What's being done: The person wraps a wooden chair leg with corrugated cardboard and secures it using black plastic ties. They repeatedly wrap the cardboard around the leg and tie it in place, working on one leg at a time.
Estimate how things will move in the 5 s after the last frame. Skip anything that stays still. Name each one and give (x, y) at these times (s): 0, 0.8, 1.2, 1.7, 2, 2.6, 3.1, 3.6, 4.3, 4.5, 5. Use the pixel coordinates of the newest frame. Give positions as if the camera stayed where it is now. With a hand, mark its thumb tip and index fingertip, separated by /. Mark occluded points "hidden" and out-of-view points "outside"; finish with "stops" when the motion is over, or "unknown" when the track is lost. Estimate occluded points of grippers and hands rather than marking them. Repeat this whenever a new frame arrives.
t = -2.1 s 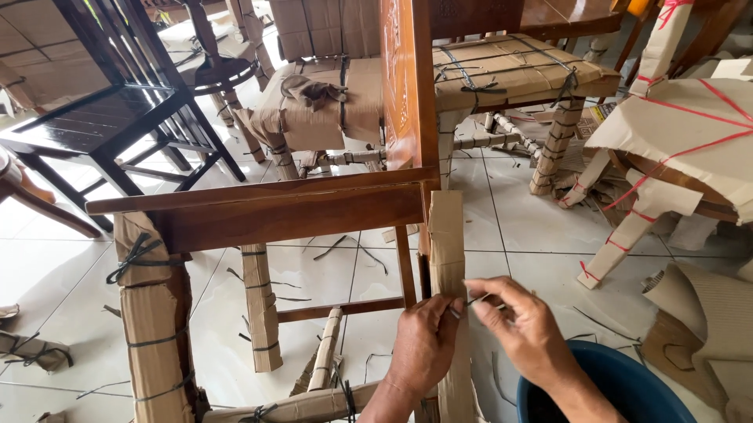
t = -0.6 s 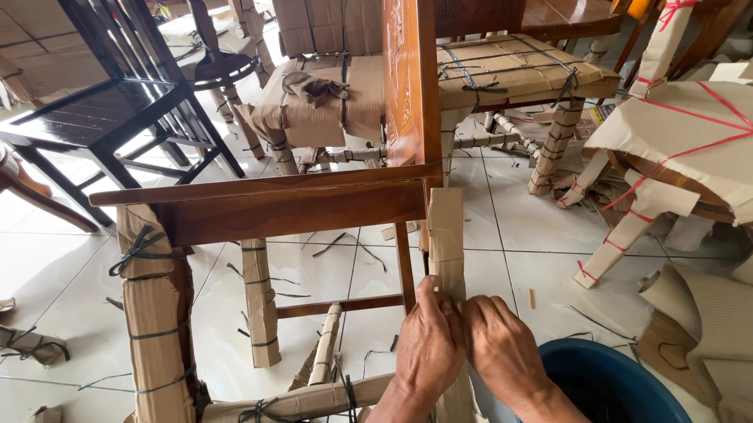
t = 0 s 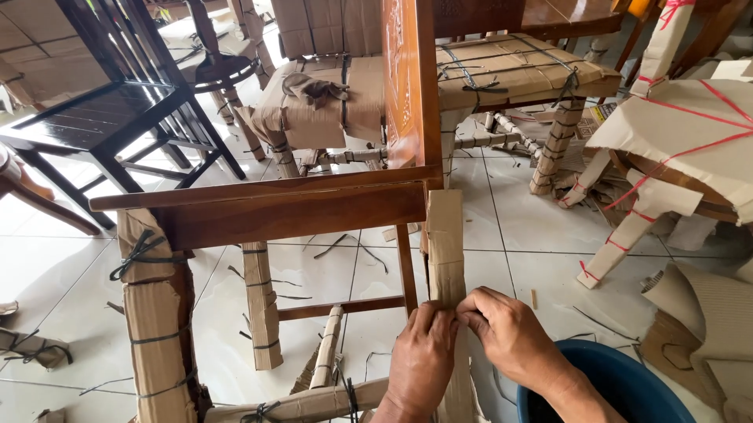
black plastic tie: (454, 313) (450, 313) (447, 310) (441, 310) (438, 311) (442, 308) (457, 306) (451, 306) (446, 321) (455, 308) (449, 308)
left hand: (452, 317)/(453, 319) (448, 316)/(442, 323) (438, 323)/(437, 325) (423, 317)/(423, 332) (420, 319)/(431, 327) (425, 301)/(421, 313) (434, 306)/(443, 318) (436, 316)/(437, 324) (445, 324)/(447, 318) (445, 318)/(447, 318) (447, 313)/(447, 316)
right hand: (461, 314)/(466, 322) (455, 307)/(459, 323) (459, 306)/(472, 315) (426, 322)/(436, 343) (459, 301)/(464, 324) (463, 296)/(465, 317) (467, 294)/(461, 313) (464, 297)/(474, 318) (449, 324)/(457, 332) (467, 304)/(456, 299) (453, 305)/(460, 315)

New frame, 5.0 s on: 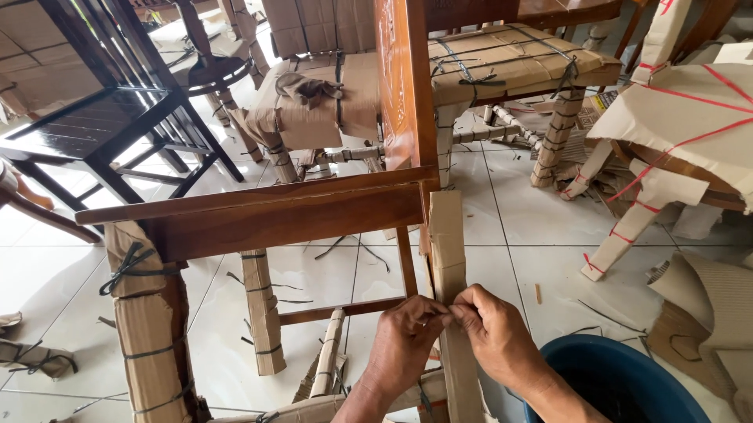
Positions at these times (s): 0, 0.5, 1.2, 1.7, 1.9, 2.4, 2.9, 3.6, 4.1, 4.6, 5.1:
black plastic tie: (449, 310) (436, 300) (436, 308) (439, 307) (439, 310) (438, 312) (432, 308) (440, 309) stops
left hand: (448, 315)/(448, 318) (436, 305)/(425, 294) (434, 320)/(429, 298) (433, 323)/(432, 307) (431, 316)/(431, 319) (437, 321)/(431, 309) (432, 317)/(436, 318) (438, 316)/(437, 322) (437, 317)/(435, 324) (430, 324)/(433, 320) (445, 318)/(437, 317)
right hand: (454, 306)/(461, 316) (447, 317)/(443, 307) (449, 315)/(443, 306) (449, 316)/(442, 313) (451, 315)/(444, 316) (448, 311)/(445, 315) (448, 310)/(446, 313) (448, 314)/(449, 317) (462, 313)/(464, 315) stops

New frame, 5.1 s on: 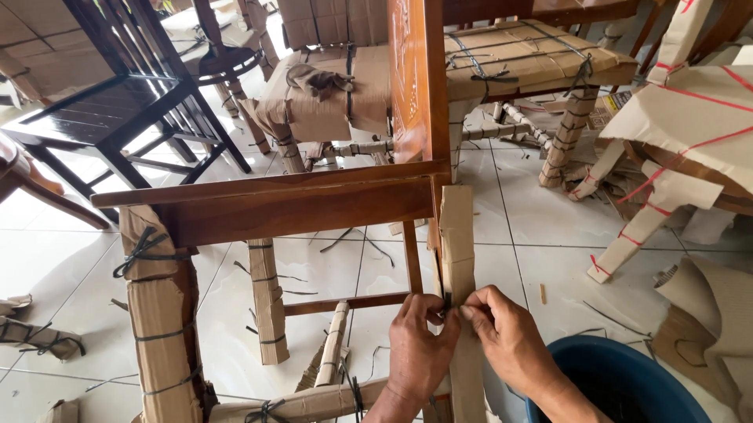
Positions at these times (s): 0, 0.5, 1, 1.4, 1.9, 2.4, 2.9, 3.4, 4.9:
long corrugated cardboard strip: (459, 296) (460, 296) (460, 304) (463, 308) (458, 312) (458, 325) stops
left hand: (451, 314)/(443, 313) (444, 316)/(444, 320) (426, 309)/(435, 299) (444, 318)/(437, 308) (458, 327)/(433, 300) outside/(428, 421) outside outside/(460, 422) (450, 420)/outside
right hand: (465, 310)/(471, 317) (467, 307)/(471, 322) (478, 311)/(475, 318) (442, 374)/(443, 337) (432, 386)/(447, 341) (448, 416)/(442, 396) (449, 416)/(444, 394) (455, 414)/(447, 393) (469, 412)/(444, 397)

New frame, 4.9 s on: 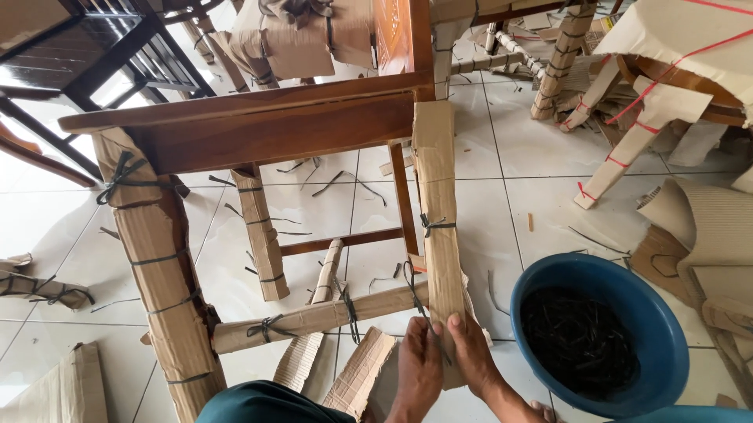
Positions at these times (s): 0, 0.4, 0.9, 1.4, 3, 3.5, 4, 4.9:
long corrugated cardboard strip: (441, 242) (440, 236) (442, 236) (439, 237) (434, 232) (444, 224) (434, 216) (439, 218)
left hand: (436, 323)/(436, 338) (430, 328)/(437, 346) (439, 336)/(447, 338) (439, 330)/(440, 342) (445, 327)/(462, 327) (498, 346)/(483, 315) (489, 319)/(469, 292) (446, 301)/(465, 305)
right hand: (453, 313)/(431, 307) (454, 315)/(434, 299) (443, 327)/(438, 309) (446, 327)/(438, 309) (453, 324)/(443, 318) unknown

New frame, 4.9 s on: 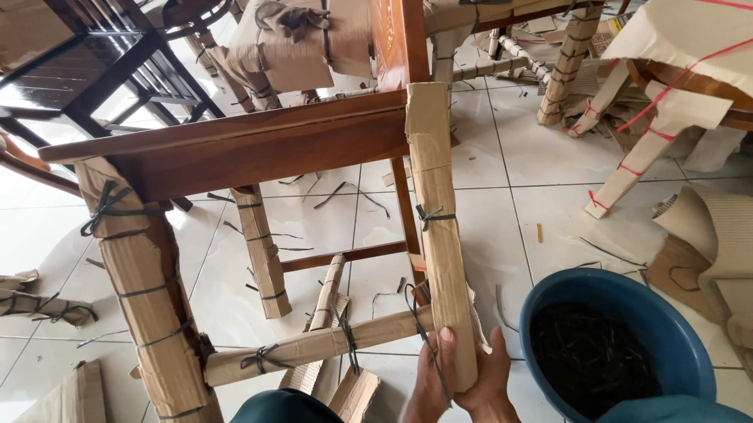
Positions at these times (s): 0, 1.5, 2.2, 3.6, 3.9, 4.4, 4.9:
black plastic tie: hidden hidden hidden hidden hidden (633, 333) (614, 334)
left hand: (448, 327)/(469, 330) (439, 342)/(441, 343) (443, 344)/(461, 347) (443, 347)/(457, 342) (448, 346)/(463, 344) stops
right hand: (496, 327)/(455, 322) (458, 316)/(438, 328) (463, 279)/(421, 271) (501, 314)/(484, 318) (623, 380)/(612, 393) (635, 344)/(631, 342) (609, 327)/(604, 324)

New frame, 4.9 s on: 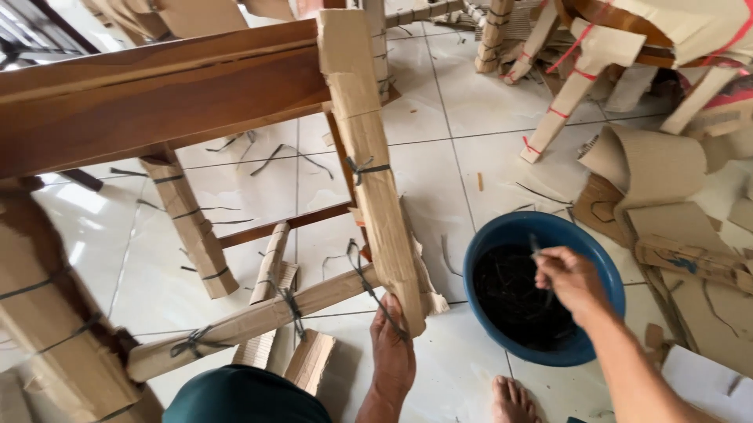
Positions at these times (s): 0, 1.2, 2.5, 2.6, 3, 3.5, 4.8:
black plastic tie: (541, 266) (430, 287) (395, 297) (404, 296) (419, 293) (423, 290) (425, 300)
left hand: (391, 295)/(404, 298) (389, 295)/(408, 297) (402, 303)/(394, 284) (396, 300)/(390, 283) (393, 305)/(387, 296) (414, 302)/(421, 299) (417, 294)/(414, 297)
right hand: (537, 260)/(533, 258) (428, 294)/(429, 285) (401, 303)/(403, 301) (414, 296)/(414, 301) (446, 281)/(440, 293) (449, 286)/(445, 274) (432, 305)/(435, 309)

